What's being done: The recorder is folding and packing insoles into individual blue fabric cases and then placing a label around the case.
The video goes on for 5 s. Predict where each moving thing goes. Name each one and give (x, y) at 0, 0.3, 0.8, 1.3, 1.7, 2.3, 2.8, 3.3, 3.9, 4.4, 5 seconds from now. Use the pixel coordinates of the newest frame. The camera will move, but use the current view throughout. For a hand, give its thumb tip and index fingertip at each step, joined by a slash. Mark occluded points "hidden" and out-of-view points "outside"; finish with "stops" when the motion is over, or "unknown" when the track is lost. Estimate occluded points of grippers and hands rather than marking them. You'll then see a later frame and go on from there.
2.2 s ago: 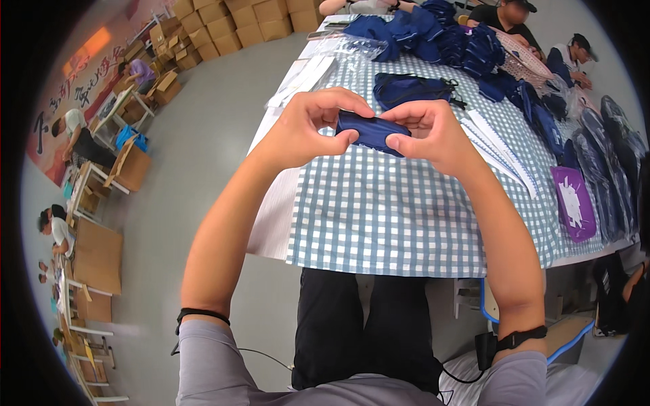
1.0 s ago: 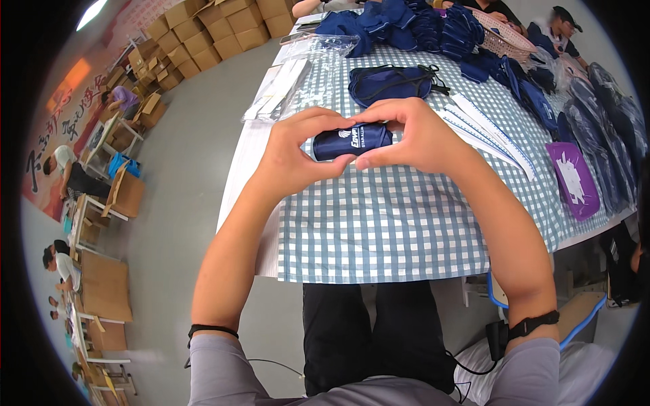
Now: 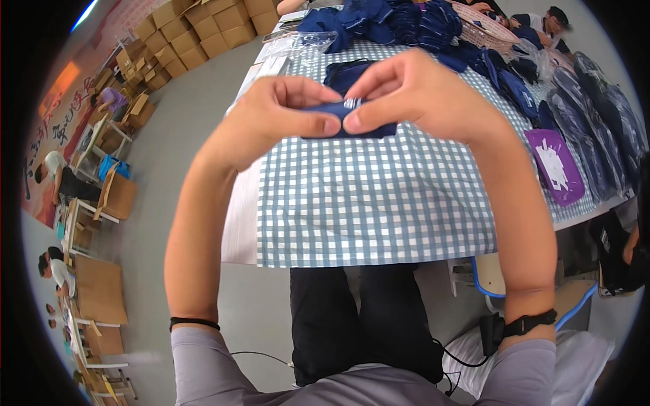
navy eye mask with white logo and black straps: (348, 115) (464, 101) (553, 104) (552, 109) (550, 110) (423, 81) (420, 75) (417, 93) (412, 89) (426, 72) (387, 113)
white paper label strip: hidden hidden hidden hidden (474, 128) (421, 162) (422, 143) (377, 113) (361, 105) (293, 120) (329, 129)
left hand: (330, 128)/(334, 105) (454, 104)/(438, 77) (475, 128)/(459, 79) (461, 124)/(449, 83) (465, 116)/(460, 83) (392, 124)/(379, 100) (380, 131)/(365, 99) (341, 84)/(345, 92) (328, 79)/(326, 76) (266, 70)/(266, 76) (319, 72)/(317, 60)
right hand: (352, 125)/(350, 103) (474, 106)/(464, 92) (557, 112)/(559, 107) (555, 116)/(558, 107) (554, 121)/(556, 111) (419, 87)/(427, 75) (418, 81)/(418, 69) (425, 97)/(414, 81) (420, 96)/(410, 80) (435, 76)/(421, 67) (404, 117)/(387, 95)

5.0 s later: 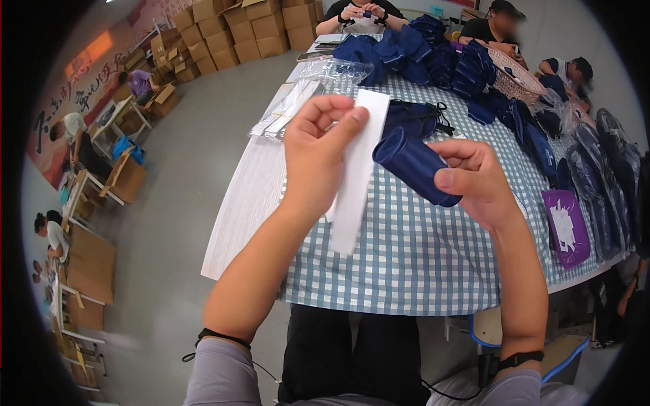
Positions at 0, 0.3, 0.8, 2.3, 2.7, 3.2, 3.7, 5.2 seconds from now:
navy eye mask with white logo and black straps: (416, 166) (423, 153) (414, 162) (414, 170) stops
white paper label strip: (356, 173) (391, 173) (389, 187) (402, 196) (400, 197) (400, 198) (405, 198) (404, 202)
left hand: (355, 113)/(354, 98) (386, 158)/(396, 117) (394, 171)/(398, 138) (407, 163)/(412, 157) (407, 164)/(410, 160) stops
right hand: (433, 174)/(418, 146) (433, 161)/(420, 141) (423, 167)/(422, 153) (418, 170)/(435, 152) (416, 167)/(438, 154) (418, 169)/(441, 154) (420, 168)/(442, 155) (418, 178)/(411, 153)

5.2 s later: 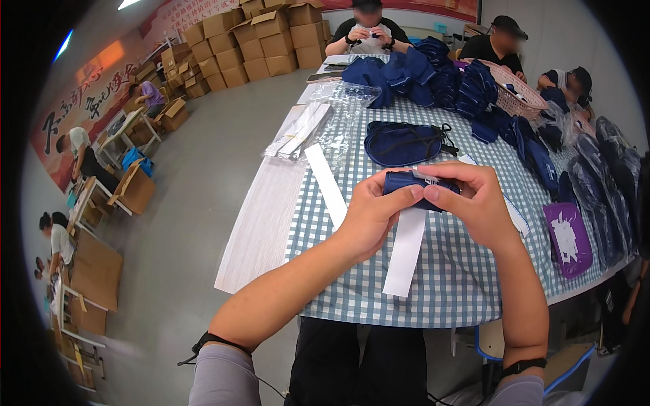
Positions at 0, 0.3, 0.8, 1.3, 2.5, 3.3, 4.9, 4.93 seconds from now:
navy eye mask with white logo and black straps: (420, 190) (421, 188) (420, 186) (420, 186) (422, 184) (415, 175) stops
white paper label strip: (411, 221) (413, 219) (410, 215) (408, 217) (407, 220) (400, 209) stops
left hand: (416, 189)/(416, 176) (415, 190)/(414, 172) (403, 180)/(407, 162) (408, 178)/(410, 164) (410, 181)/(412, 160) (401, 168)/(405, 160) (398, 177)/(398, 158) (399, 176)/(397, 157)
right hand: (424, 198)/(417, 174) (425, 198)/(418, 174) (421, 205)/(416, 175) (417, 207)/(420, 173) (420, 205)/(423, 178) (396, 260)/(388, 248) (416, 204)/(423, 147) (415, 202)/(424, 146)

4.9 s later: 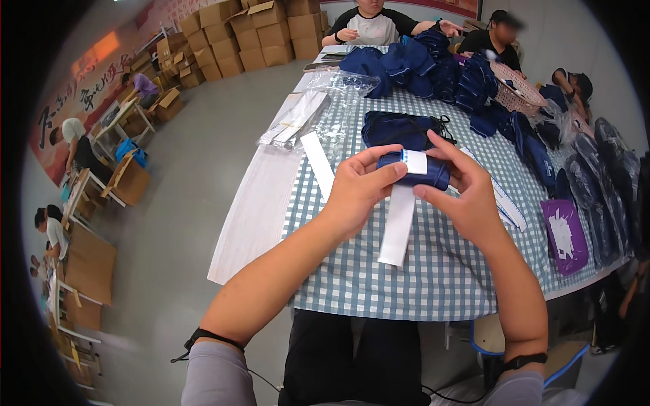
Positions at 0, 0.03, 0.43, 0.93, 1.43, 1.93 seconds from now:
navy eye mask with white logo and black straps: (414, 170) (415, 169) (415, 172) (400, 197) (394, 206) (329, 187)
white paper label strip: (402, 201) (400, 199) (351, 167) (311, 163) stops
folded blue fabric insert: hidden hidden hidden (395, 219) (392, 232) (422, 172)
left hand: (397, 167)/(397, 148) (398, 166)/(395, 148) (351, 160)/(352, 130) (379, 183)/(389, 173) (383, 185)/(389, 161) (313, 153)/(318, 134)
right hand: (415, 195)/(423, 138) (414, 193)/(424, 137) (416, 189)/(420, 156) (416, 202)/(405, 175) (409, 249)/(394, 161) (428, 188)/(435, 120)

